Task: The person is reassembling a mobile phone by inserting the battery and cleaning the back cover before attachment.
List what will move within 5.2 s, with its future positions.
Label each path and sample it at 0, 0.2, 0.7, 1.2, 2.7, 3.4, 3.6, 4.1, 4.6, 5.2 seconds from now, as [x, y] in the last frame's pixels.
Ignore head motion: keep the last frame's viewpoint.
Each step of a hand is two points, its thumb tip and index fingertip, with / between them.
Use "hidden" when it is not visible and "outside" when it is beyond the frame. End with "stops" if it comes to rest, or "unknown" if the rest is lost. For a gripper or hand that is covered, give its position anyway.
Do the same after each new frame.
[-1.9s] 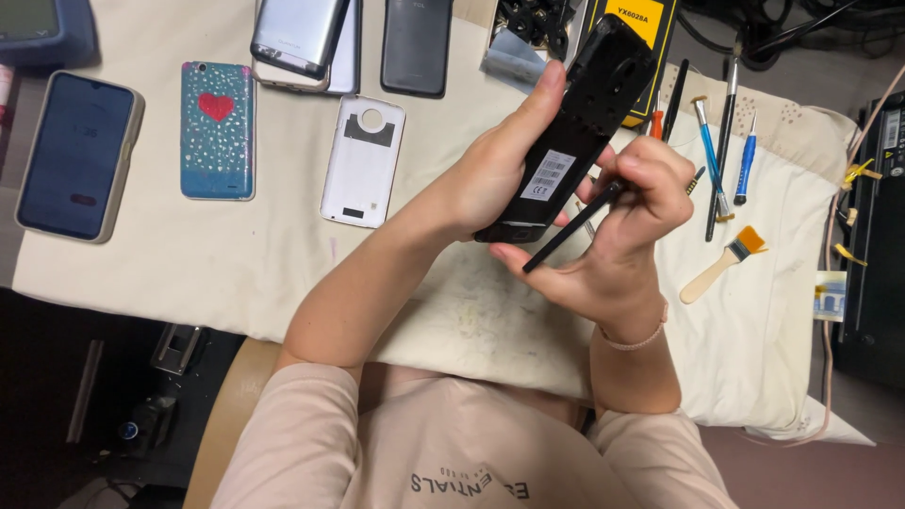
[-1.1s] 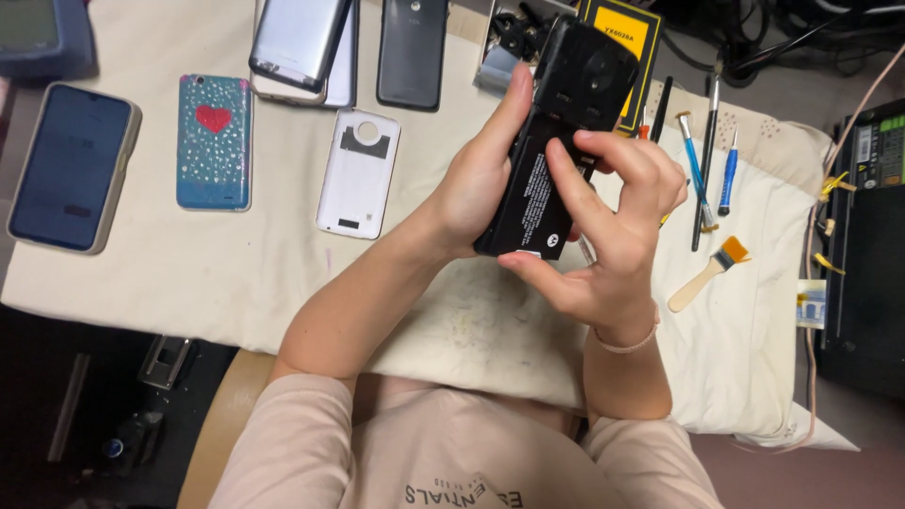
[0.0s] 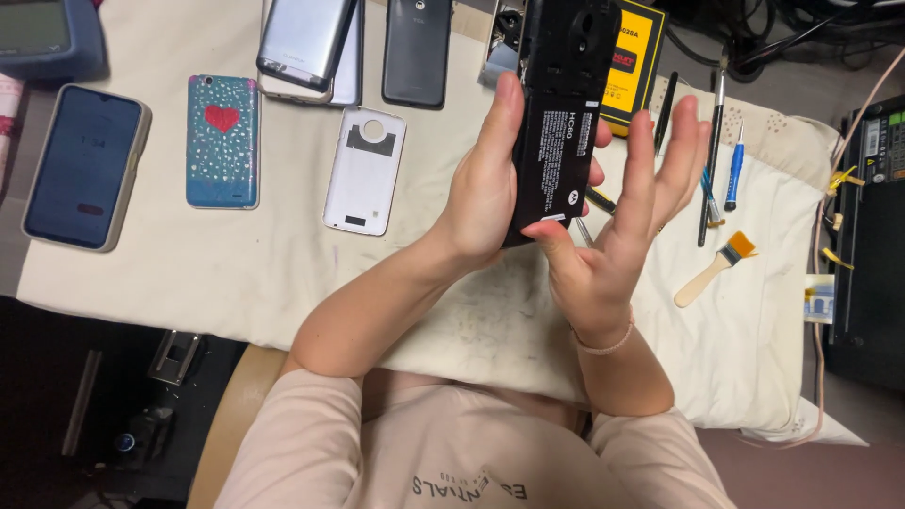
black phone body with open back: [563, 113] [559, 109] [580, 108] [570, 102] [478, 200] stops
black phone battery: [560, 160] [557, 155] [570, 158] [555, 152] [480, 206] stops
phone back cover, white inside and gold outside: [365, 171] [365, 171] [365, 171] [365, 171] [470, 168] [458, 53] [455, 43] [466, 41] [478, 40] [492, 43]
small brush with clear handle: [584, 233] [584, 233] hidden hidden [630, 258] [611, 197] [596, 190] [566, 186] [570, 189] [539, 203]
left hand: [507, 76]/[604, 122] [506, 74]/[600, 117] [522, 86]/[614, 115] [547, 88]/[520, 137] [458, 182]/[476, 151] [354, 13]/outside [365, 11]/outside [384, 14]/[543, 8] [399, 11]/[552, 39] [422, 11]/[560, 41]
right hand: [533, 229]/[646, 120] [533, 224]/[641, 111] [539, 211]/[680, 102] [548, 188]/[532, 181] [623, 247]/[639, 212] [636, 208]/[632, 161] [611, 201]/[604, 187] [577, 198]/[571, 174] [580, 195]/[569, 180] [551, 204]/[535, 191]

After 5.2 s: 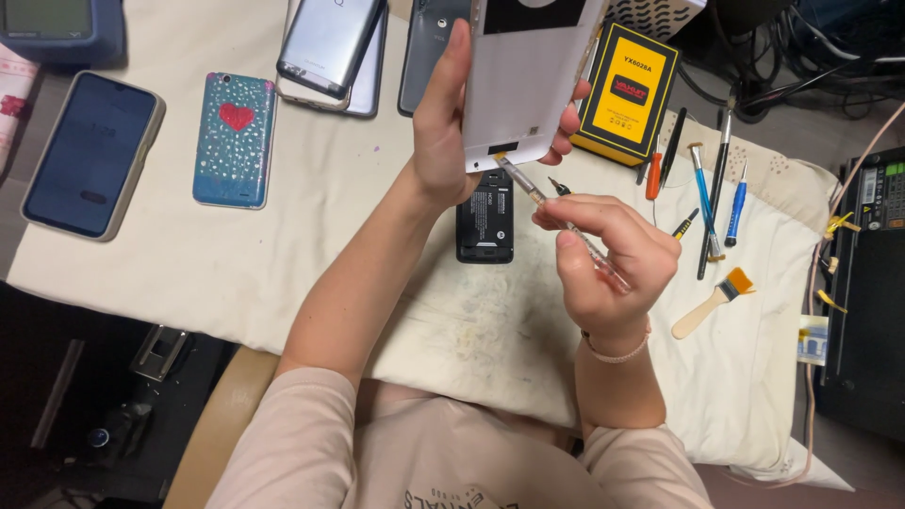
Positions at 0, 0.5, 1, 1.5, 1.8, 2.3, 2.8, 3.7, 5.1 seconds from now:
phone back cover, white inside and gold outside: [527, 64] [562, 75] [561, 78] [551, 76] [549, 82] [562, 90] [580, 103] [604, 113] [616, 141]
small brush with clear handle: [563, 222] [545, 234] [541, 238] [546, 231] [546, 225] [554, 221] [564, 213] [596, 191] [654, 178]
left hand: [458, 27]/[586, 67] [493, 47]/[597, 93] [500, 54]/[604, 94] [494, 40]/[600, 91] [491, 35]/[613, 76] [502, 38]/[625, 84] [520, 53]/[624, 96] [545, 92]/[600, 131] [567, 118]/[616, 184]
right hand: [566, 224]/[550, 210] [550, 235]/[532, 220] [539, 236]/[522, 221] [552, 235]/[532, 214] [556, 229]/[536, 209] [563, 232]/[544, 210] [572, 225]/[560, 210] [602, 222]/[600, 189] [646, 216]/[651, 192]

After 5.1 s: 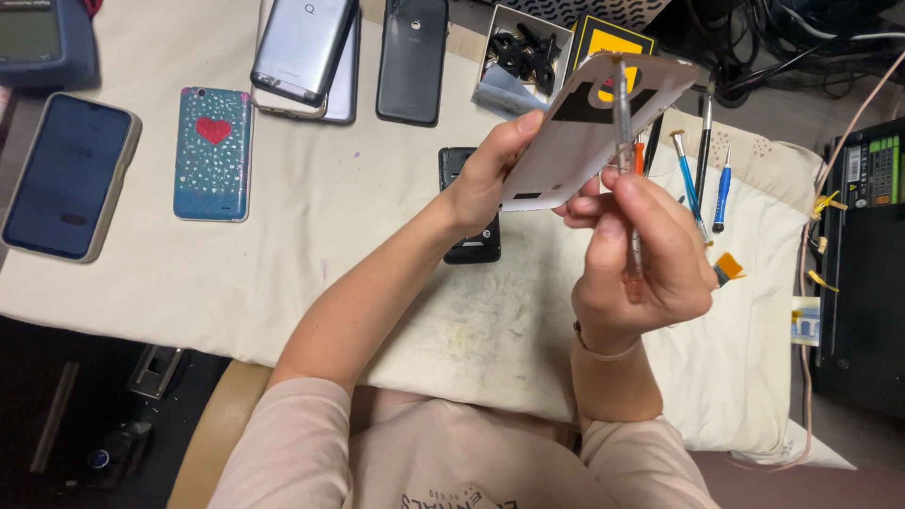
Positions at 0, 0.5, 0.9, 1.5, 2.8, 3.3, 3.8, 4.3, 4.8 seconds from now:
phone back cover, white inside and gold outside: [590, 134] [588, 129] [579, 117] [576, 118] [586, 131] [568, 111] stops
small brush with clear handle: [628, 170] [628, 174] [660, 179] [659, 180] [629, 187] [636, 199] [649, 185] [627, 195] [584, 213]
left hand: [539, 114]/[594, 177] [531, 114]/[587, 168] [521, 104]/[602, 137] [520, 103]/[604, 132] [533, 126]/[585, 173] [512, 99]/[597, 135] [511, 102]/[596, 140] [513, 101]/[586, 147] [509, 101]/[592, 124]
right hand: [623, 208]/[626, 184] [621, 206]/[617, 186] [649, 207]/[650, 185] [650, 205]/[654, 180] [629, 214]/[626, 198] [630, 225]/[634, 194] [642, 214]/[637, 187] [620, 223]/[622, 195] [586, 234]/[575, 216]

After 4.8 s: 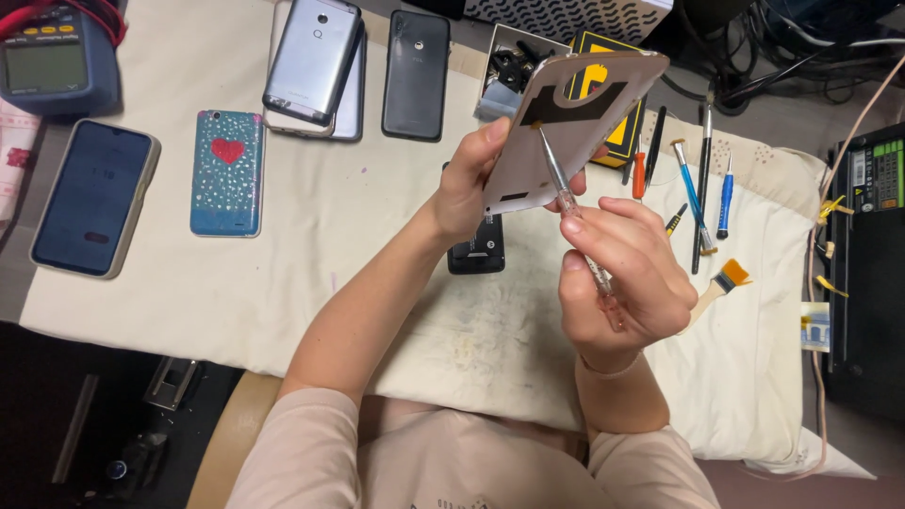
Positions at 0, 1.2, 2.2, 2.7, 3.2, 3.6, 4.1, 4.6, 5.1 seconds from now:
phone back cover, white inside and gold outside: [566, 131] [552, 111] [511, 90] [444, 89] [444, 92] [438, 94] [450, 94] [459, 99] [488, 106]
small brush with clear handle: [578, 226] [604, 204] [568, 220] [528, 252] [561, 232] [536, 242] [543, 229] [539, 238] [553, 259]
left hand: [504, 120]/[586, 139] [496, 122]/[571, 142] [454, 119]/[545, 92] [393, 116]/[517, 53] [389, 113]/[522, 53] [383, 115]/[515, 53] [386, 109]/[518, 53] [399, 109]/[538, 64] [421, 109]/[491, 79]
right hand: [581, 247]/[570, 229] [596, 216]/[587, 199] [571, 229]/[553, 219] [531, 259]/[519, 258] [573, 229]/[559, 230] [545, 240]/[536, 241] [551, 240]/[537, 230] [540, 256]/[523, 231] [555, 258]/[527, 236]

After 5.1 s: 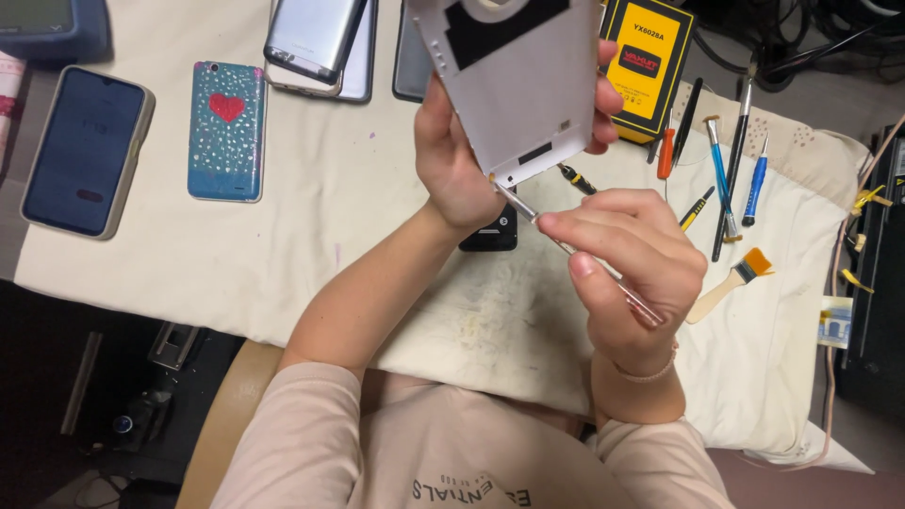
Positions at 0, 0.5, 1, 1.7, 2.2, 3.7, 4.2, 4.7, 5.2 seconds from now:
phone back cover, white inside and gold outside: [515, 73] [586, 82] [593, 87] [594, 84] [575, 76] [511, 41] [513, 51] [510, 46] [527, 52]
small brush with clear handle: [577, 250] [584, 244] [585, 206] [620, 202] [630, 197] [563, 233] [579, 226] [581, 214] [591, 188]
left hand: [439, 74]/[521, 41] [511, 59]/[628, 100] [523, 62]/[633, 104] [527, 75]/[613, 119] [487, 71]/[611, 99] [421, 14]/[591, 21] [408, 19]/[596, 44] outside/[589, 35] [477, 9]/[584, 39]
right hand: [580, 250]/[549, 224] [584, 240]/[601, 244] [591, 222]/[587, 201] [624, 230]/[618, 206] [621, 223]/[614, 202] [568, 235]/[552, 214] [582, 224]/[566, 201] [584, 215]/[567, 198] [594, 199]/[586, 173]

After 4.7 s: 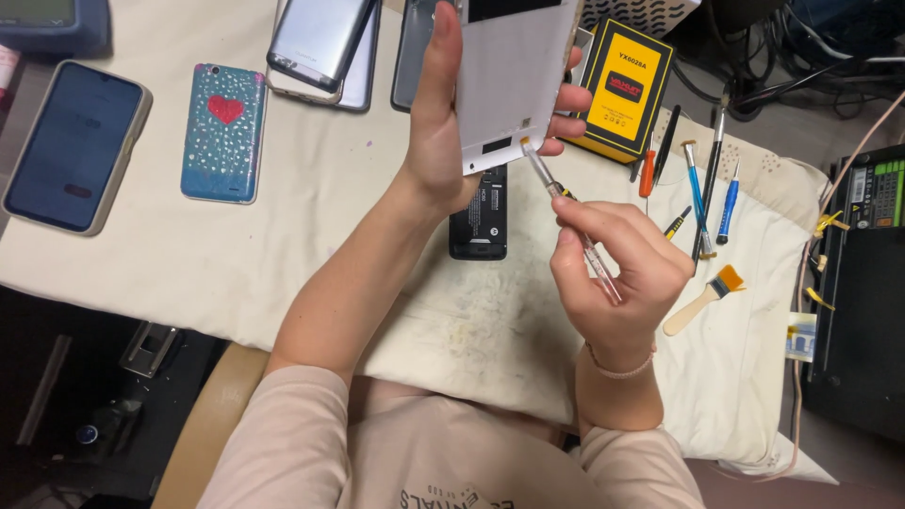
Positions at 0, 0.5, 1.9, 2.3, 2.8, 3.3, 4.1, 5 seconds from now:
phone back cover, white inside and gold outside: [512, 64] [529, 69] [603, 136] [606, 127] [601, 128] [577, 93] [492, 58] [471, 64]
small brush with clear handle: [573, 222] [582, 198] [584, 231] [607, 215] [665, 203] [557, 222] [623, 193] [569, 242]
left hand: [437, 15]/[583, 58] [488, 27]/[579, 61] [555, 95]/[627, 149] [560, 96]/[603, 180] [555, 100]/[618, 165] [509, 60]/[616, 101] [483, 39]/[506, 48] [337, 24]/[559, 22]
right hand: [575, 223]/[560, 206] [585, 207]/[578, 183] [596, 251]/[582, 226] [614, 237]/[606, 215] [656, 239]/[668, 210] [570, 248]/[554, 223] [626, 235]/[620, 186] [569, 245]/[553, 232]

